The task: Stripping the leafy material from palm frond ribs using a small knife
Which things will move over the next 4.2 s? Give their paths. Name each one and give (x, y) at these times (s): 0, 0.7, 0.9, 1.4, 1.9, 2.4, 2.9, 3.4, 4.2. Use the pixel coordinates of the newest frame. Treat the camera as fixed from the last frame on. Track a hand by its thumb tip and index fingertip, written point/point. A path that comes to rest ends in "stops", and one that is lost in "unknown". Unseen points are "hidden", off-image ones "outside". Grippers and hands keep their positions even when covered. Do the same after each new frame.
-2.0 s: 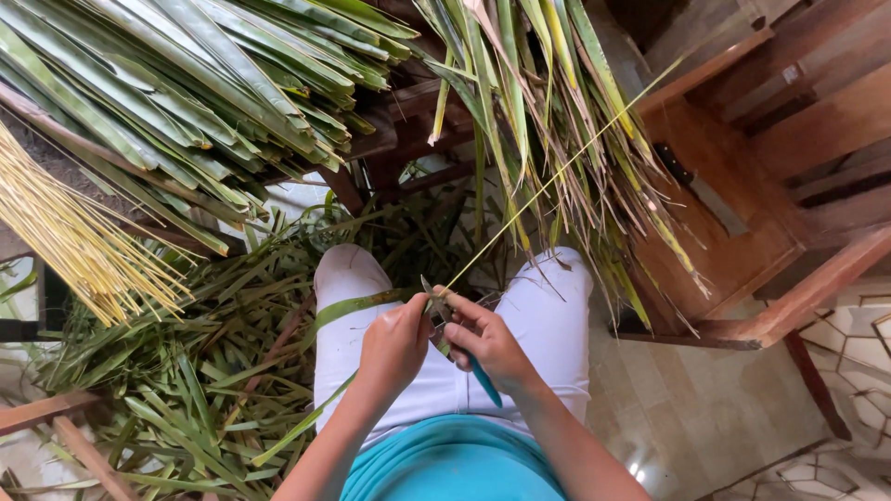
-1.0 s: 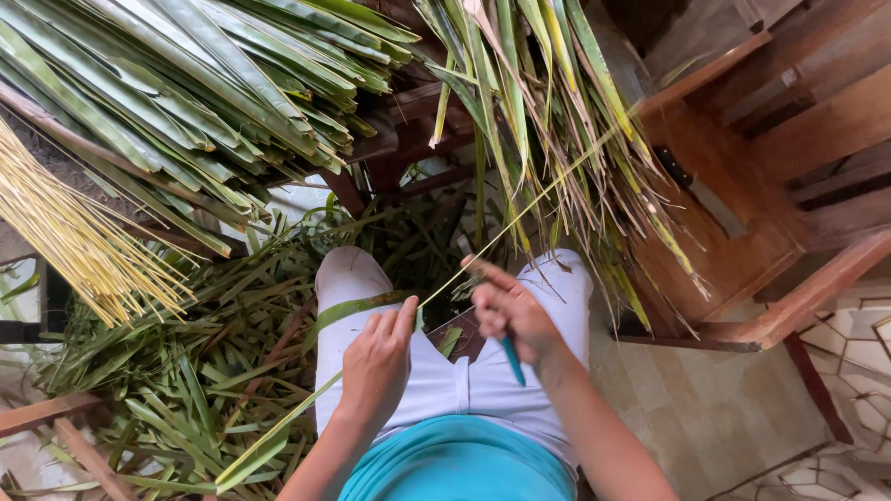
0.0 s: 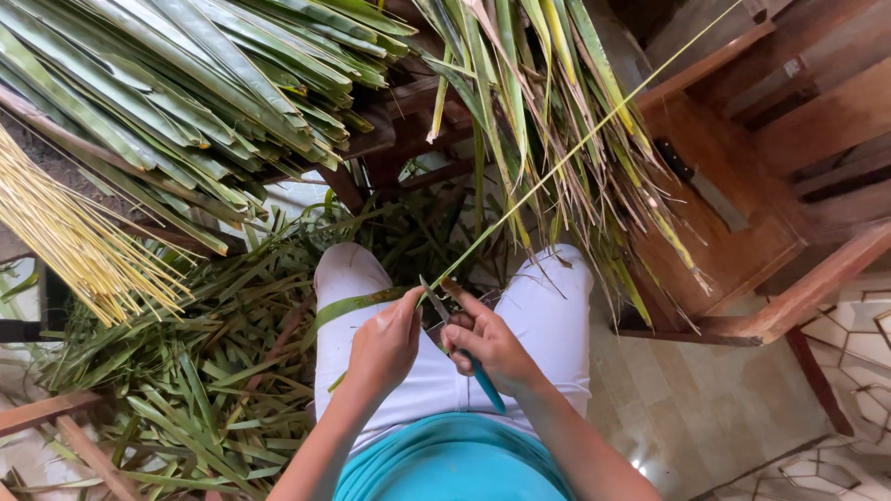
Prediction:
small knife with teal handle: (461, 344) (458, 342) (459, 332) (468, 320) (516, 273) (461, 332) (516, 291) (489, 314) (524, 303)
thin palm rib with leaf remnant: (529, 198) (544, 213) (555, 217) (535, 194) (501, 229) (515, 186) (522, 216) (528, 204) (551, 195)
left hand: (415, 312)/(425, 295) (417, 304)/(426, 287) (422, 308)/(429, 293) (431, 319)/(441, 304) (408, 340)/(414, 325) (432, 297)/(441, 304) (422, 326)/(428, 332) (418, 321)/(424, 319) (417, 336)/(423, 354)
right hand: (447, 329)/(443, 283) (444, 319)/(438, 291) (445, 310)/(439, 300) (452, 308)/(446, 315) (506, 243)/(499, 214) (449, 317)/(449, 274) (506, 266)/(502, 235) (480, 293)/(469, 261) (515, 273)/(495, 244)

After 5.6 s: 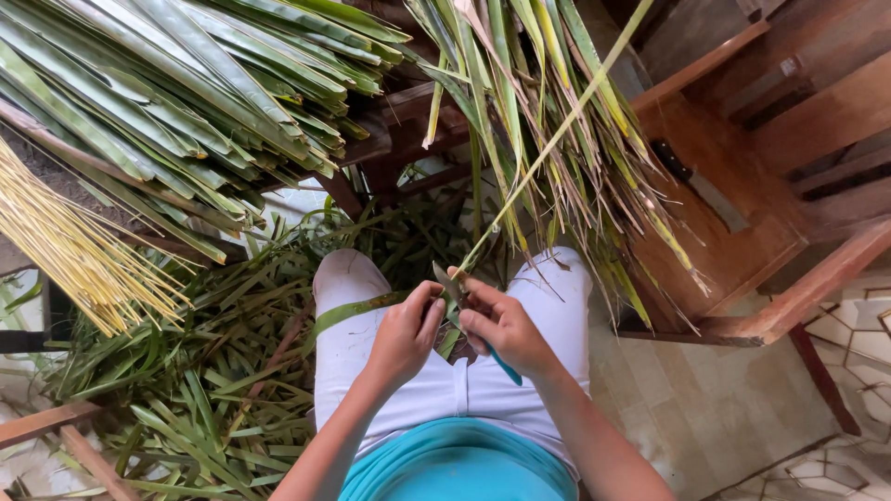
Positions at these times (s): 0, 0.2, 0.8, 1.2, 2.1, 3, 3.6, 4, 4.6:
small knife with teal handle: (475, 324) (473, 329) (470, 328) (478, 330) (485, 318) (469, 341) (524, 300) (522, 301) (530, 301)
thin palm rib with leaf remnant: (532, 173) (563, 166) (543, 183) (581, 182) (527, 175) (526, 179) (562, 184) (588, 172) (549, 143)
left hand: (442, 304)/(446, 296) (440, 303)/(435, 305) (440, 308)/(438, 305) (448, 307)/(442, 318) (429, 313)/(433, 325) (423, 324)/(433, 343) (406, 344)/(413, 368) (411, 341)/(420, 347) (439, 320)/(445, 320)
right hand: (464, 314)/(456, 274) (460, 319)/(454, 278) (459, 321)/(448, 277) (470, 325)/(456, 289) (471, 303)/(465, 261) (461, 339)/(440, 303) (514, 278)/(495, 246) (516, 287)/(495, 253) (522, 277)/(516, 237)

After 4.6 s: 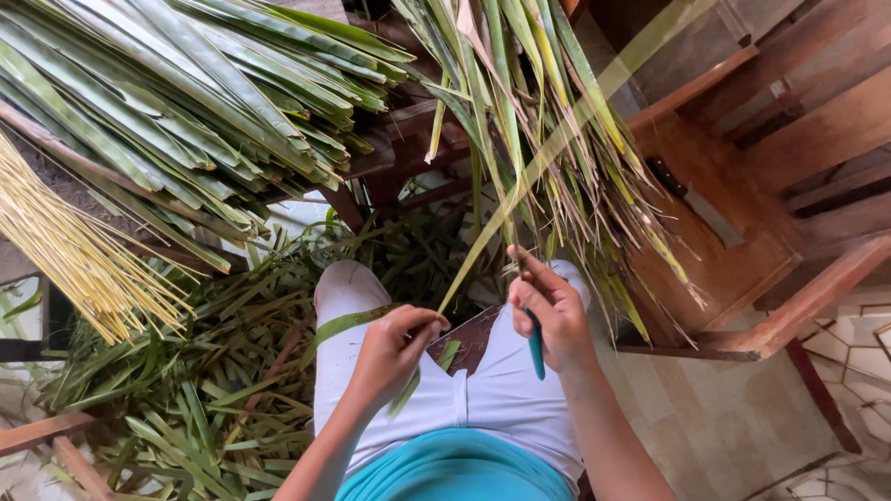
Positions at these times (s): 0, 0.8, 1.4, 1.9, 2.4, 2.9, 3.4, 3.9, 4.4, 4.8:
small knife with teal handle: (528, 309) (490, 341) (486, 340) (525, 286) (476, 332) (507, 279) (461, 335) (467, 333) (463, 339) (459, 333)
thin palm rib with leaf remnant: (546, 156) (411, 352) (445, 340) (421, 354) (431, 334) (415, 347) (420, 332) (422, 338) (418, 337) (414, 337)
left hand: (439, 327)/(445, 327) (470, 382)/(475, 389) (453, 336)/(463, 336) (418, 358)/(437, 362) (434, 334)/(444, 346) (414, 356)/(427, 359) (418, 341)/(425, 334) (421, 345)/(436, 349) (413, 350)/(418, 342) (410, 352)/(417, 347)
right hand: (520, 286)/(514, 247) (481, 329)/(470, 293) (472, 335)/(472, 310) (511, 262)/(515, 221) (463, 322)/(459, 289) (496, 264)/(491, 233) (449, 330)/(431, 297) (457, 326)/(439, 296) (451, 332)/(433, 295) (446, 330)/(426, 301)

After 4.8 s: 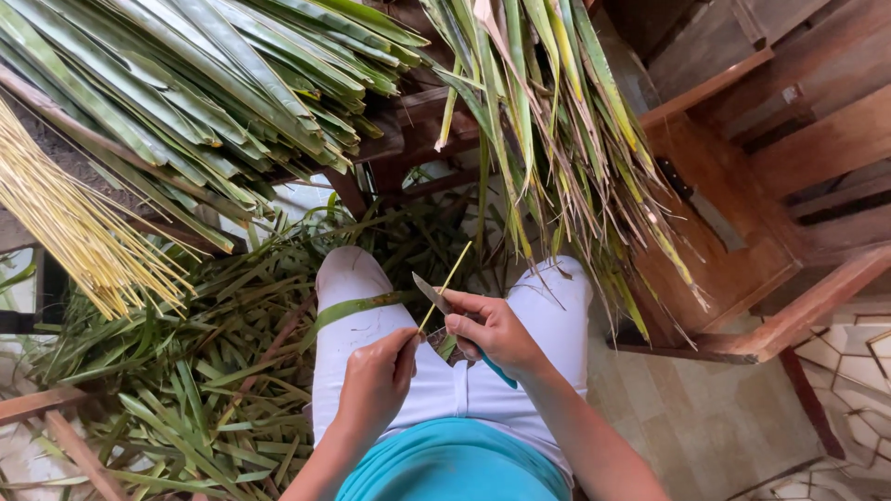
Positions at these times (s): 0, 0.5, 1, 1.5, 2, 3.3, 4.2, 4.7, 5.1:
small knife with teal handle: (464, 328) (483, 313) (476, 320) (492, 328) (491, 342) (487, 347) (464, 340) (461, 354) (465, 355)
thin palm rib with leaf remnant: (418, 331) (419, 343) (419, 344) (300, 397) (130, 246) hidden hidden hidden hidden
long green-yellow palm leaflet: hidden hidden hidden hidden hidden (44, 95) (241, 104) (601, 146) (605, 154)
left hand: (413, 345)/(420, 340) (414, 355)/(428, 360) (417, 352)/(434, 362) (374, 359)/(383, 337) (212, 290)/(225, 281) (119, 154)/(139, 149) (348, 328)/(354, 328) (437, 331)/(446, 327) (444, 327)/(448, 334)
right hand: (450, 325)/(430, 295) (472, 299)/(457, 270) (466, 309)/(449, 279) (479, 307)/(467, 272) (474, 320)/(464, 294) (477, 321)/(467, 303) (453, 318)/(442, 288) (445, 348)/(436, 303) (452, 345)/(446, 292)

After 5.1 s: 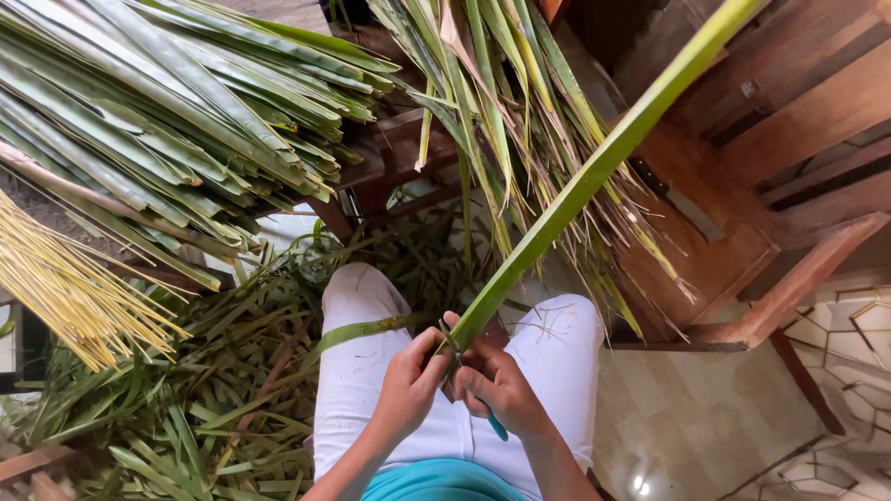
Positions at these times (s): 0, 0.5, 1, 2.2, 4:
small knife with teal handle: (472, 381) (476, 371) (477, 361) (488, 349) (475, 350)
long green-yellow palm leaflet: (592, 174) (593, 168) (538, 167) (518, 175) (512, 240)
left hand: (448, 354)/(453, 361) (450, 349)/(469, 354) (437, 363)/(445, 368) (421, 395)/(436, 365) (741, 470)/(735, 432)
right hand: (458, 373)/(448, 319) (464, 378)/(452, 327) (466, 352)/(460, 315) (483, 330)/(473, 304) (469, 337)/(466, 301)

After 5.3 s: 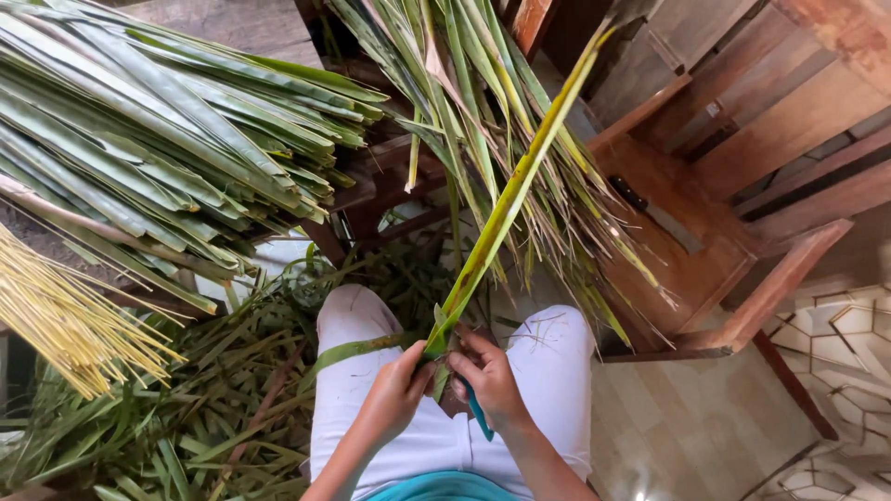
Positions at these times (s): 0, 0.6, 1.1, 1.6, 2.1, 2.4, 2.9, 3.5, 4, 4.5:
small knife with teal handle: (462, 373) (462, 369) (483, 355) (486, 354) (470, 370) (498, 348) (499, 346) (512, 334) (500, 343) (481, 331)
long green-yellow palm leaflet: (466, 281) (466, 283) (440, 341) (437, 349) (436, 345) (428, 366) (428, 363) (421, 365) (420, 349) (392, 314)
left hand: (428, 372)/(435, 362) (436, 373)/(437, 328) (407, 396)/(414, 355) (424, 383)/(434, 359) (440, 367)/(445, 333) (422, 394)/(434, 364) (434, 376)/(450, 366) (429, 376)/(444, 374) (426, 339)/(443, 354) (401, 314)/(417, 313)
right hand: (452, 358)/(447, 326) (452, 353)/(450, 317) (476, 337)/(472, 309) (480, 338)/(477, 304) (460, 356)/(459, 319) (489, 331)/(487, 317) (493, 331)/(494, 295) (508, 312)/(511, 278) (491, 317)/(496, 284) (460, 308)/(487, 268)

